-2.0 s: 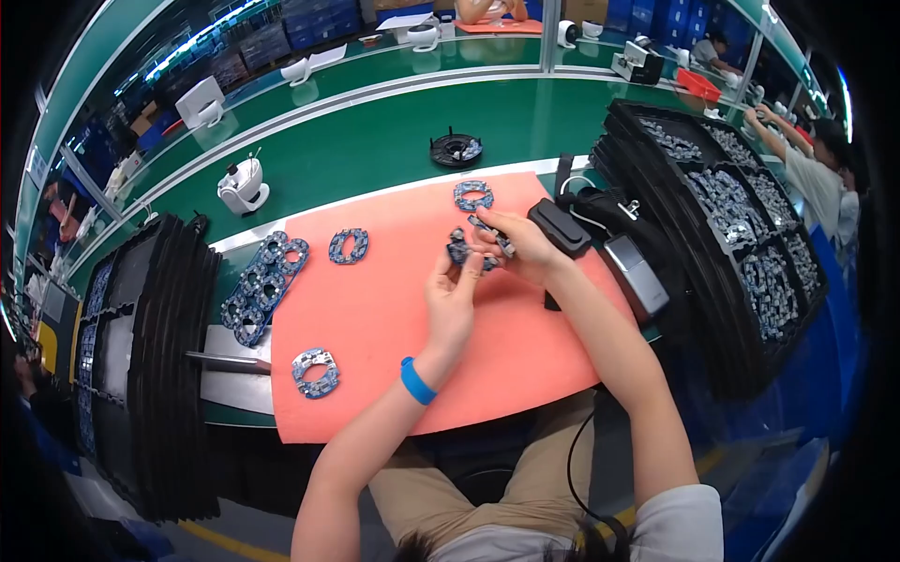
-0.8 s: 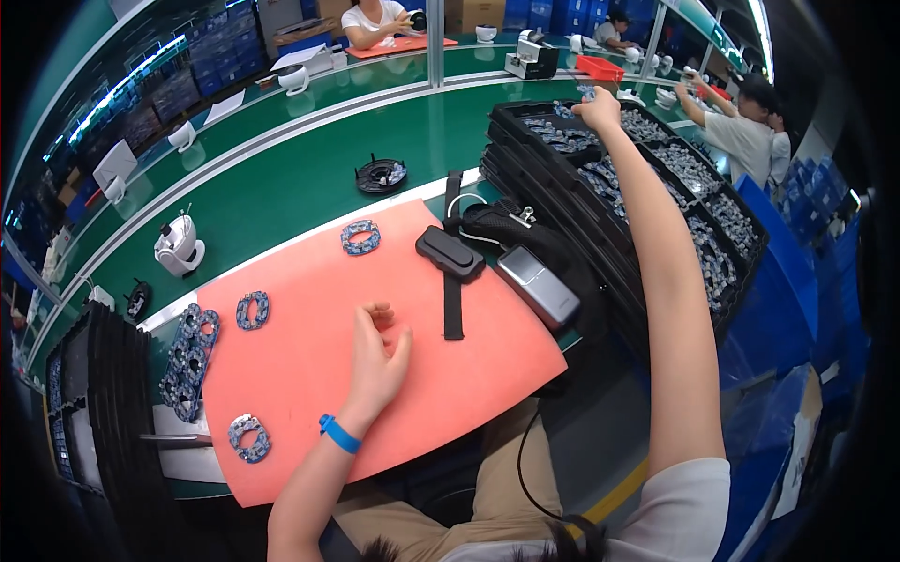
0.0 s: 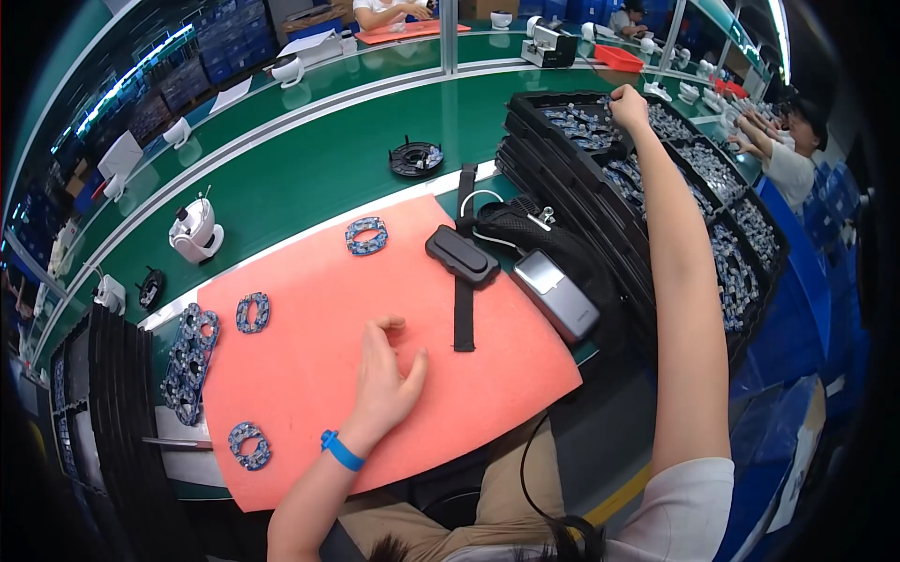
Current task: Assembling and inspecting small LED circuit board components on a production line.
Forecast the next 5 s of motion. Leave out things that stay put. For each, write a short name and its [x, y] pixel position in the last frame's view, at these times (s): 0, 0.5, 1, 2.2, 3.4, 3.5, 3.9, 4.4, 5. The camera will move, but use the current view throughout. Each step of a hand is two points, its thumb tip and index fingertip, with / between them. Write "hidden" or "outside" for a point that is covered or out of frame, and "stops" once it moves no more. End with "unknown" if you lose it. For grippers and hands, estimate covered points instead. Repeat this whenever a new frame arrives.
blue ring circuit board: [366, 236] [366, 236] [373, 233] [411, 158] hidden hidden hidden hidden hidden
left hand: [419, 352]/[396, 323] [425, 353]/[416, 329] [391, 319]/[380, 303] [359, 301]/[365, 293] [398, 332]/[375, 310] [399, 333]/[376, 311] [405, 338]/[384, 316] [404, 340]/[385, 316] [410, 339]/[399, 320]
right hand: [610, 103]/[611, 97] [550, 59]/[540, 55] [368, 241]/[383, 213] [427, 164]/[439, 148] [618, 118]/[622, 116] [618, 119]/[621, 117] [616, 124]/[615, 123] [619, 119]/[620, 119] [601, 87]/[596, 85]

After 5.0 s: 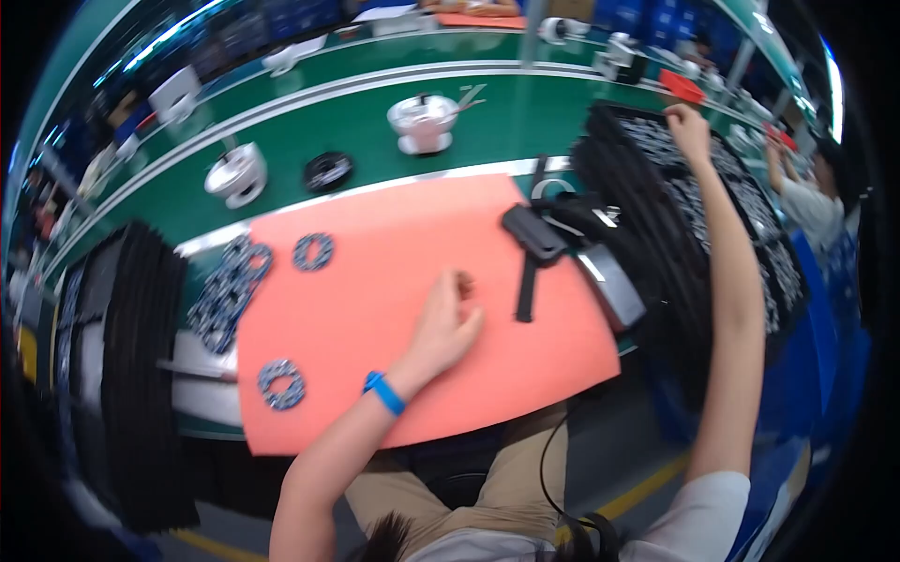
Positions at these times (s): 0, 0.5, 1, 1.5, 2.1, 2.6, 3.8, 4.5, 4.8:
blue ring circuit board: [312, 251] [312, 251] [403, 222] [395, 260] [407, 288] [418, 296] [563, 129] [702, 147] hidden
left hand: [472, 303]/[466, 283] [472, 303]/[479, 285] [409, 252]/[402, 241] [360, 249]/[374, 249] [366, 249]/[393, 270] [357, 250]/[389, 271] [370, 240]/[398, 252] [400, 253]/[410, 261] [422, 260]/[429, 273]
right hand: [671, 113]/[667, 110] [339, 262]/[336, 227] [404, 242]/[407, 198] [393, 286]/[385, 237] [390, 230]/[396, 274] [395, 218]/[409, 271] [560, 134]/[564, 125] [700, 150]/[705, 155] [699, 128]/[697, 137]

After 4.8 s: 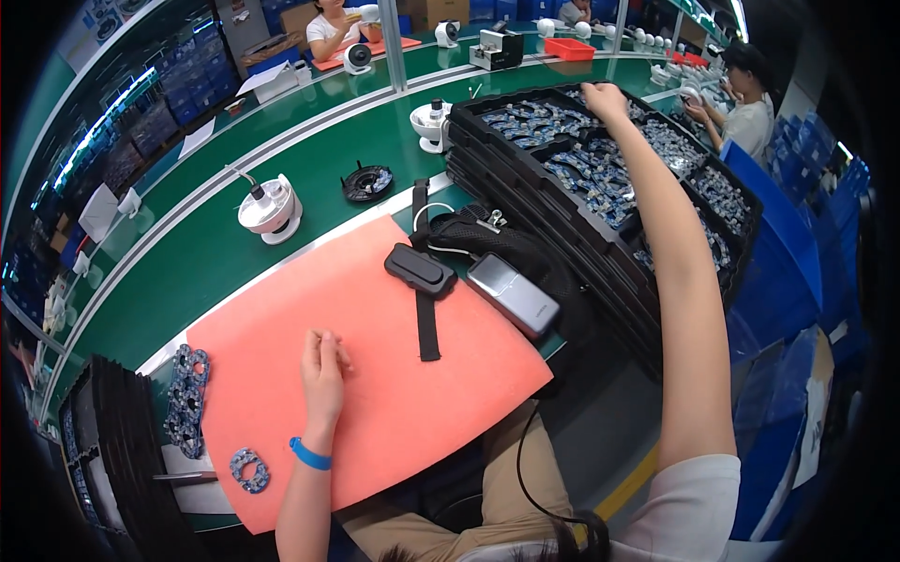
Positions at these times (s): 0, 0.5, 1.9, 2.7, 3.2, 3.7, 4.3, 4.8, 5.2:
blue ring circuit board: [249, 471] [249, 471] [249, 471] [249, 471] [249, 471] [249, 471] [292, 281] [287, 330] [295, 336]
left hand: [319, 332]/[333, 340] [369, 351]/[378, 348] [362, 346]/[358, 343] [358, 359]/[352, 344] [374, 341]/[372, 333] [347, 314]/[347, 312] [278, 327]/[293, 311] [268, 334]/[281, 319] [281, 325]/[295, 320]
right hand: [577, 86]/[579, 95] [321, 308]/[346, 314] [502, 99]/[512, 95] [572, 101]/[568, 100] [461, 89]/[453, 84] [258, 451]/[247, 437] [301, 276]/[308, 264] [292, 314]/[299, 316] [292, 290]/[298, 325]

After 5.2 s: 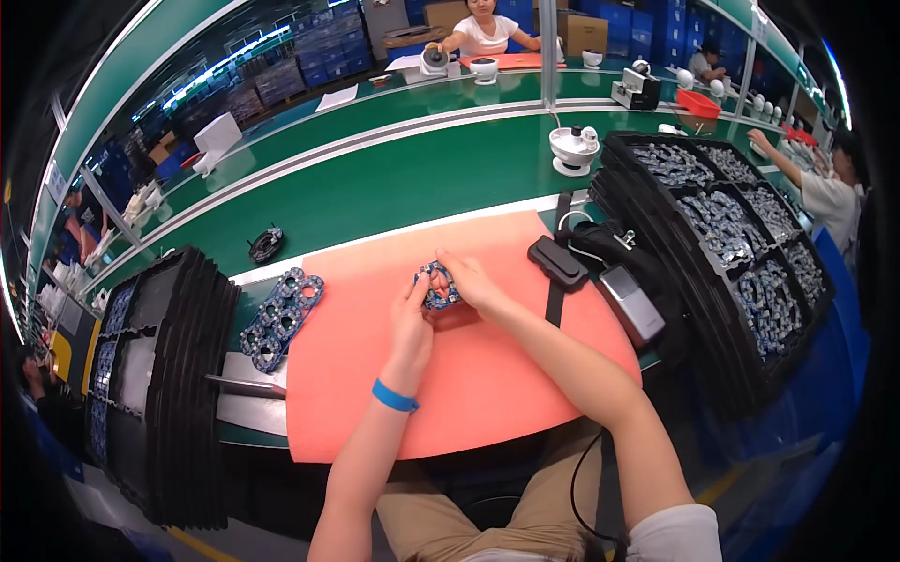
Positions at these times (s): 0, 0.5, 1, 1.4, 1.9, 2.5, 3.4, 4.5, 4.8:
blue ring circuit board: [437, 285] [435, 278] [420, 290] [441, 287] [630, 128] [723, 165] [712, 196] [581, 268] [512, 300]
left hand: [420, 274]/[434, 273] [411, 277]/[419, 270] [408, 283]/[414, 286] [443, 285]/[448, 287] [473, 315]/[465, 284] [471, 320]/[468, 292] [475, 320]/[470, 295] [505, 329]/[504, 325] [489, 307]/[500, 313]
right hand: [441, 246]/[433, 280] [447, 227]/[441, 259] [426, 285]/[430, 286] [452, 278]/[452, 274] [648, 127]/[646, 128] [725, 160]/[726, 163] [712, 191]/[713, 191] [486, 282]/[480, 288] [512, 295]/[511, 291]

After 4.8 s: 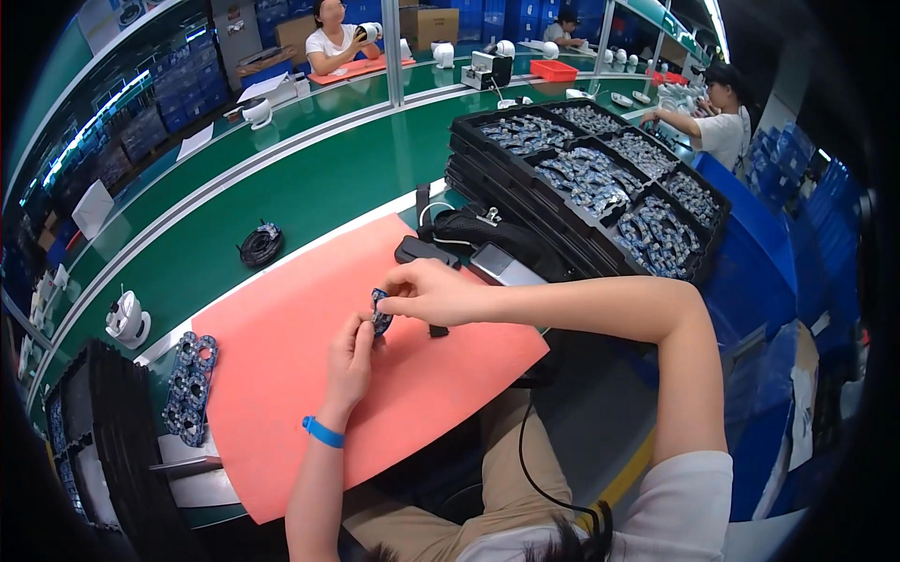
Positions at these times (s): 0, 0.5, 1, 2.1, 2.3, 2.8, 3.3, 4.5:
blue ring circuit board: [381, 312] [525, 109] [551, 163] [543, 169] hidden hidden hidden hidden
left hand: [364, 323]/[379, 325] [397, 341]/[397, 327] [397, 345]/[396, 339] [394, 345]/[392, 329] [394, 346]/[393, 330] unknown
right hand: [382, 306]/[381, 302] [526, 118]/[529, 112] [558, 162]/[556, 157] [550, 169]/[546, 172] [554, 170]/[546, 171] [552, 174]/[546, 169] [552, 177]/[538, 169] [558, 158]/[547, 146]

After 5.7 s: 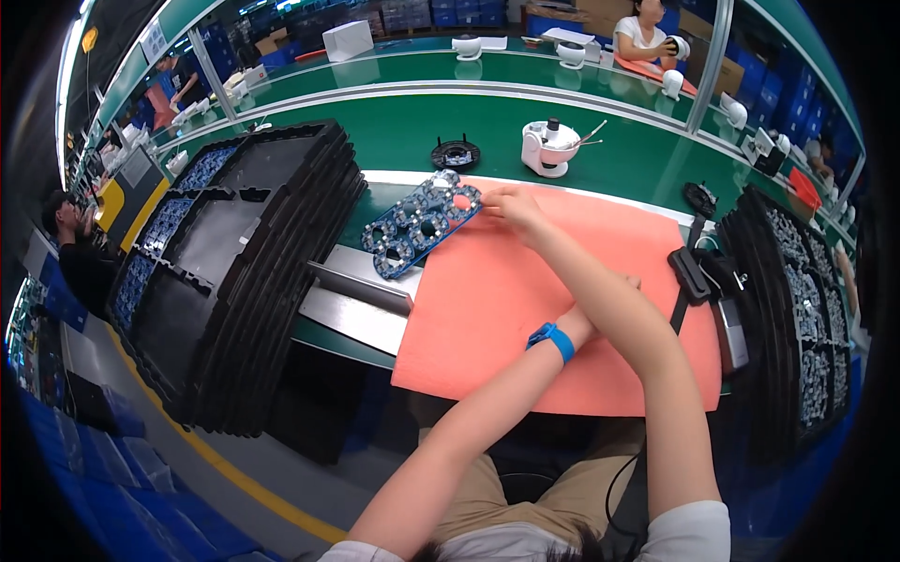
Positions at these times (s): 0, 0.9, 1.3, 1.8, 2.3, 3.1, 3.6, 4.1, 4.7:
panel of six blue ring circuit boards: [420, 225] [593, 270] [614, 297] [611, 300] [612, 306] stops
left hand: [639, 307]/[630, 295] [561, 226]/[579, 214] [551, 225]/[592, 235] [565, 238]/[592, 240] [563, 238]/[594, 243] [566, 240]/[597, 244] [560, 236]/[592, 240] [562, 237]/[594, 242] [566, 242]/[596, 244]
right hand: [484, 200]/[482, 205] [634, 206]/[634, 211] [621, 219]/[620, 226] [607, 242]/[605, 232] [603, 252]/[599, 241] [591, 254]/[590, 242] [583, 258]/[580, 247] [584, 262]/[581, 251] [594, 262]/[588, 254]

